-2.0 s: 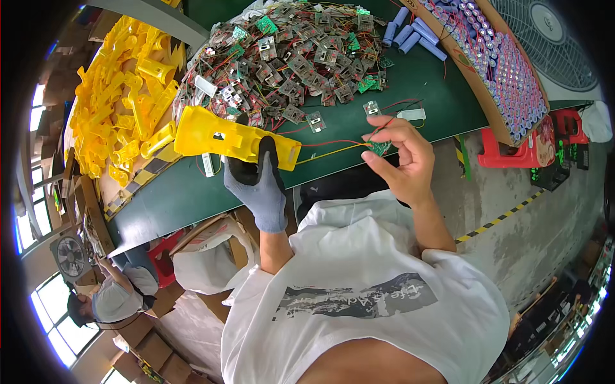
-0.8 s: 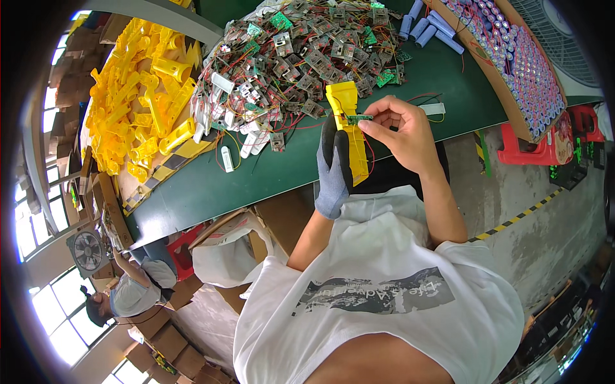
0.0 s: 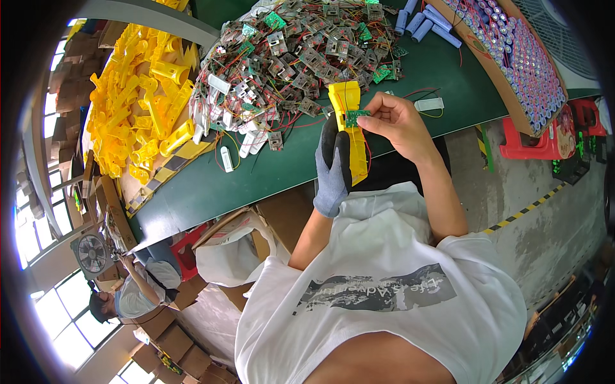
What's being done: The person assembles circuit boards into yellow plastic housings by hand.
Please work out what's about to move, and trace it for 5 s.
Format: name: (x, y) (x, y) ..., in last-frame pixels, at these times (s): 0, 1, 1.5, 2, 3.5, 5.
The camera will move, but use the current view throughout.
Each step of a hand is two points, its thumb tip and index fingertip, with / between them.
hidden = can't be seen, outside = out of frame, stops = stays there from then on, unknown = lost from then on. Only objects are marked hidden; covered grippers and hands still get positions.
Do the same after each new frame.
yellow plastic housing: (350, 132) (345, 139) (345, 139) (346, 138) (365, 143) (357, 135)
green circuit board with wires: (356, 118) (346, 125) (340, 123) (343, 123) hidden hidden
left hand: (343, 133)/(344, 114) (334, 129)/(341, 122) (333, 133)/(338, 122) (336, 132)/(338, 122) (349, 159)/(350, 146) (351, 149)/(347, 139)
right hand: (360, 121)/(366, 119) (357, 119)/(364, 125) (350, 115)/(358, 119) (353, 115)/(361, 123) (383, 156)/(374, 128) (383, 139)/(377, 129)

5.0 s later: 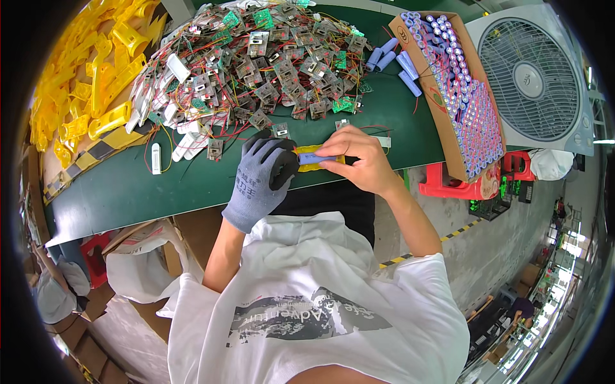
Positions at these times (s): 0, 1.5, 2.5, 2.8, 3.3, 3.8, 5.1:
purple cylindrical battery: (316, 158) (317, 161) (302, 154) (299, 151) (300, 151) (301, 156) (306, 162)
small white plastic piece: hidden hidden (379, 115) (335, 155) (335, 148) (332, 152) hidden
left hand: (290, 171)/(290, 160) (299, 173)/(297, 158) (282, 167)/(282, 150) stops
right hand: (325, 167)/(323, 156) outside (378, 129)/(387, 126) (331, 172)/(337, 168) (337, 166)/(339, 160) (337, 171)/(338, 168) (314, 172)/(314, 128)

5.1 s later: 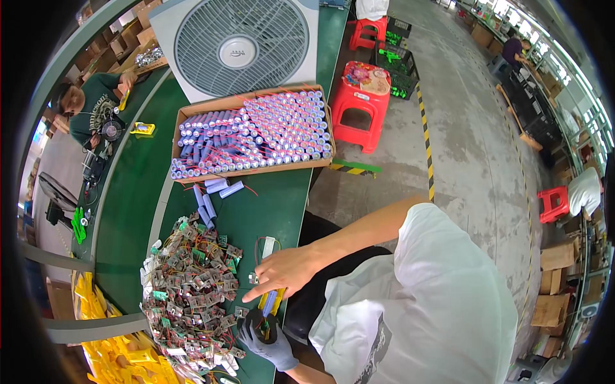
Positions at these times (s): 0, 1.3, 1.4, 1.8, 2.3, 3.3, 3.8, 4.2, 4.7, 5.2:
yellow plastic housing: (268, 307) (254, 311) (255, 307) (262, 307) (276, 293) (275, 315) (282, 320) (276, 331) stops
green circuit board with wires: hidden (233, 323) (235, 321) (238, 320) (251, 312) (254, 319) (257, 321) stops
purple cylindrical battery: (270, 301) (256, 315) (257, 317) (267, 323) (276, 318) (281, 338) (274, 333) (260, 323) (265, 324) (272, 325)
small white plastic piece: hidden hidden hidden hidden hidden (263, 305) (256, 314) (252, 316) (250, 319) (256, 320)
left hand: (265, 319)/(253, 315) (258, 312)/(247, 305) (256, 308)/(244, 309) (257, 320)/(243, 315) (278, 318)/(239, 315) (268, 322)/(242, 312) (262, 323)/(250, 318) (257, 327)/(249, 326) (257, 333)/(250, 332) (262, 331)/(252, 331)
right hand: (282, 297)/(241, 294) (278, 317)/(272, 311) (283, 319)/(274, 312) (148, 228)/(148, 222) (167, 219)/(163, 213) (268, 321)/(266, 312) (268, 321)/(248, 311) (264, 319)/(248, 314) (260, 320)/(246, 316) (267, 319)/(251, 317)

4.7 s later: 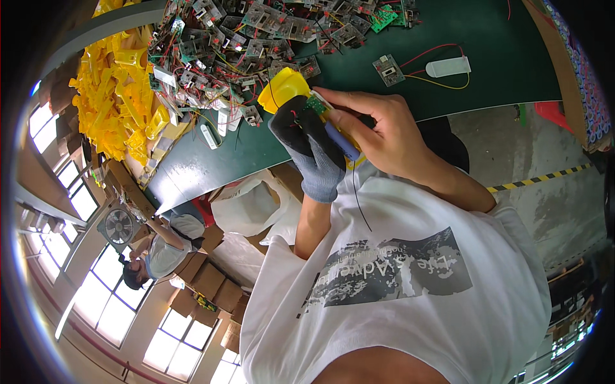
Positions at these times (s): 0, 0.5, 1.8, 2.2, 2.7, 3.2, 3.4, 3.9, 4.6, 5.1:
yellow plastic housing: (158, 122) (158, 122) (158, 122) (158, 122) (158, 122) (158, 122) (158, 124) (183, 167) (203, 167) (210, 167)
circuit board wired to white module: (209, 136) (209, 136) (209, 136) (209, 136) (209, 136) (209, 136) (209, 136) (209, 136) (228, 111) (221, 140)
left hand: (306, 114)/(298, 102) (316, 121)/(305, 107) unknown
right hand: (335, 114)/(321, 90) (343, 121)/(327, 97) (313, 174)/(288, 169) (330, 145)/(301, 142) (357, 129)/(335, 114) (362, 127)/(355, 110) (363, 127)/(357, 117) (260, 161)/(243, 147) (246, 129)/(242, 122) (244, 166)/(244, 158)

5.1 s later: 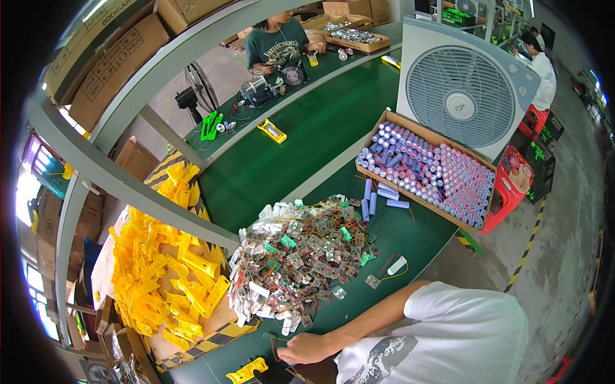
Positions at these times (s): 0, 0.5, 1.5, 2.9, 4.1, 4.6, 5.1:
yellow plastic housing: (247, 371) (247, 352) (309, 313) (225, 266) (329, 266) stops
circuit board wired to white module: (275, 341) (277, 314) hidden (346, 283) (335, 260) (326, 254) (327, 260)
left hand: (139, 324)/(136, 314) (281, 326)/(267, 312) (343, 306)/(324, 283) (234, 270)/(221, 239) (318, 262)/(338, 256) (343, 289)/(324, 260) (328, 287)/(311, 257)
right hand: (290, 361)/(288, 356) (289, 312)/(280, 307) (340, 287)/(308, 275) (343, 303)/(335, 273) (334, 257)/(338, 258) (332, 263)/(333, 255) (330, 262)/(331, 260)

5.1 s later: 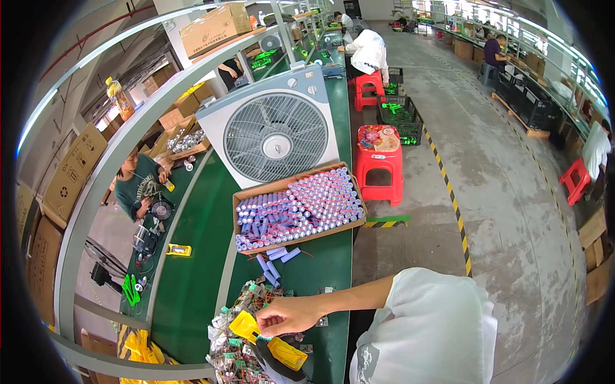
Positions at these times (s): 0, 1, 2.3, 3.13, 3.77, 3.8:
yellow plastic housing: (269, 341) (265, 341) (320, 311) stops
circuit board wired to white module: (263, 336) (261, 335) (313, 305) (313, 306) stops
left hand: (294, 353)/(260, 342) (296, 352)/(260, 339) (314, 317)/(313, 309) (314, 312)/(313, 310) (317, 317)/(311, 313) (316, 318)/(311, 313)
right hand: (265, 336)/(268, 334) (267, 336)/(266, 331) (315, 298)/(316, 299) (317, 299)/(321, 297) (318, 305)/(320, 301) (319, 305)/(320, 302)

